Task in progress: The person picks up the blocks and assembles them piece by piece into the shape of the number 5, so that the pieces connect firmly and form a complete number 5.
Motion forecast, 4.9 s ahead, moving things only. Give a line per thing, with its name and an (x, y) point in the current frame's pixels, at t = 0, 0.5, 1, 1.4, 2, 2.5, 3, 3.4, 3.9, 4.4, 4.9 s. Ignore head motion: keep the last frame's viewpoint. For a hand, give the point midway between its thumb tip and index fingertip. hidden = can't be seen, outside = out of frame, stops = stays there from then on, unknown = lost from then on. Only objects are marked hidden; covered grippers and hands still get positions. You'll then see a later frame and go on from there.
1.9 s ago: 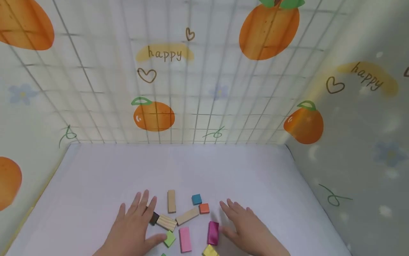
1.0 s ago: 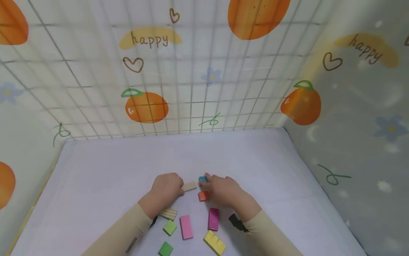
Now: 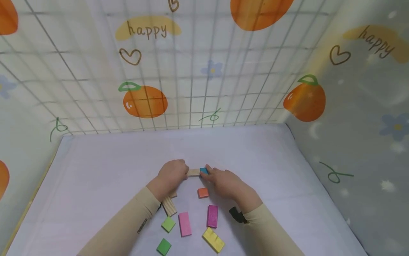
striped wooden block: (169, 206) (169, 206) (169, 206) (169, 206) (167, 203) (162, 190) (165, 185) (169, 180) (173, 178) stops
plain wooden plank: (173, 193) (173, 193) (166, 189) (165, 200) (194, 197) (204, 191) stops
left hand: (199, 173) (196, 165) (179, 180) (174, 194) (179, 201) (171, 185) (175, 192) (183, 181) (185, 180) stops
right hand: (218, 176) (220, 173) (204, 194) (191, 211) (214, 202) (197, 201) (191, 198) (188, 197) (198, 198) (198, 202) (197, 205)

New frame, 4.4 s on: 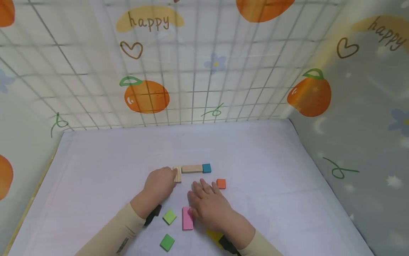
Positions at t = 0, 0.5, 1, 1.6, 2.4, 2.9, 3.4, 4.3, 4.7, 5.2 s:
pink rectangular block: (187, 218) (187, 218) (187, 218) (186, 217) (184, 206) (180, 197) (178, 192) hidden hidden (177, 191)
left hand: (190, 175) (189, 175) (185, 200) (201, 235) (198, 224) (193, 216) (192, 211) unknown
right hand: (202, 199) (200, 201) (216, 199) (213, 213) (203, 207) (198, 201) (196, 199) unknown

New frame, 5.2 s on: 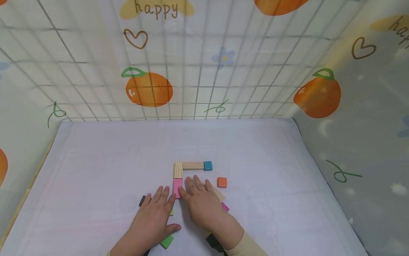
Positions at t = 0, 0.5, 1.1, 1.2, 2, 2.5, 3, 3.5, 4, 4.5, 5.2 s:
plain wooden plank: (218, 193) (218, 193) (218, 193) (218, 193) (212, 190) (201, 196) (197, 196) stops
left hand: (192, 208) (192, 207) (192, 207) (191, 207) (187, 221) (210, 213) (209, 217) (205, 222) (206, 226) stops

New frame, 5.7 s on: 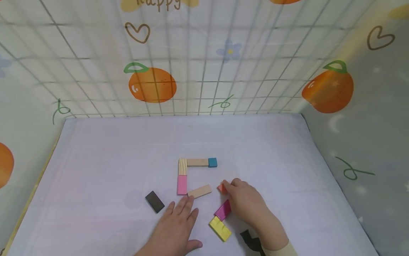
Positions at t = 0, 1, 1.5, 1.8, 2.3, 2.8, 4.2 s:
left hand: (213, 224) (222, 226) (222, 227) unknown
right hand: (236, 187) (232, 193) (231, 193) (232, 193) (232, 191) (238, 205) (235, 207)

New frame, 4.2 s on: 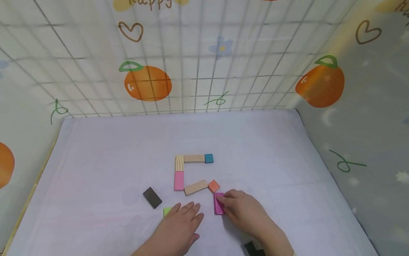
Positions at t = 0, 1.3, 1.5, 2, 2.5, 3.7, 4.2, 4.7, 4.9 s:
yellow rectangular block: hidden (193, 216) (191, 212) (193, 208) (203, 228) (207, 230) (215, 229) (217, 226) (217, 226)
left hand: (215, 224) (207, 225) (204, 224) (204, 216) (211, 231) (217, 252) (225, 251) stops
right hand: (231, 202) (233, 199) (233, 199) (233, 197) (233, 198) (232, 214) (236, 199) (240, 198) unknown

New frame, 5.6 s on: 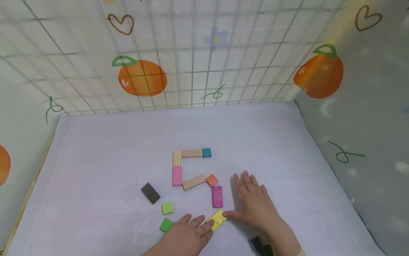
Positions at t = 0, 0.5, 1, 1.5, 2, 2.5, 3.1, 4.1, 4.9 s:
dark brown rectangular block: (151, 193) (151, 193) (151, 193) (151, 193) (151, 193) (151, 194) (152, 194) (157, 196) (174, 200)
right hand: (240, 192) (241, 193) (240, 194) (240, 195) (240, 196) (239, 196) (240, 196) (202, 208) unknown

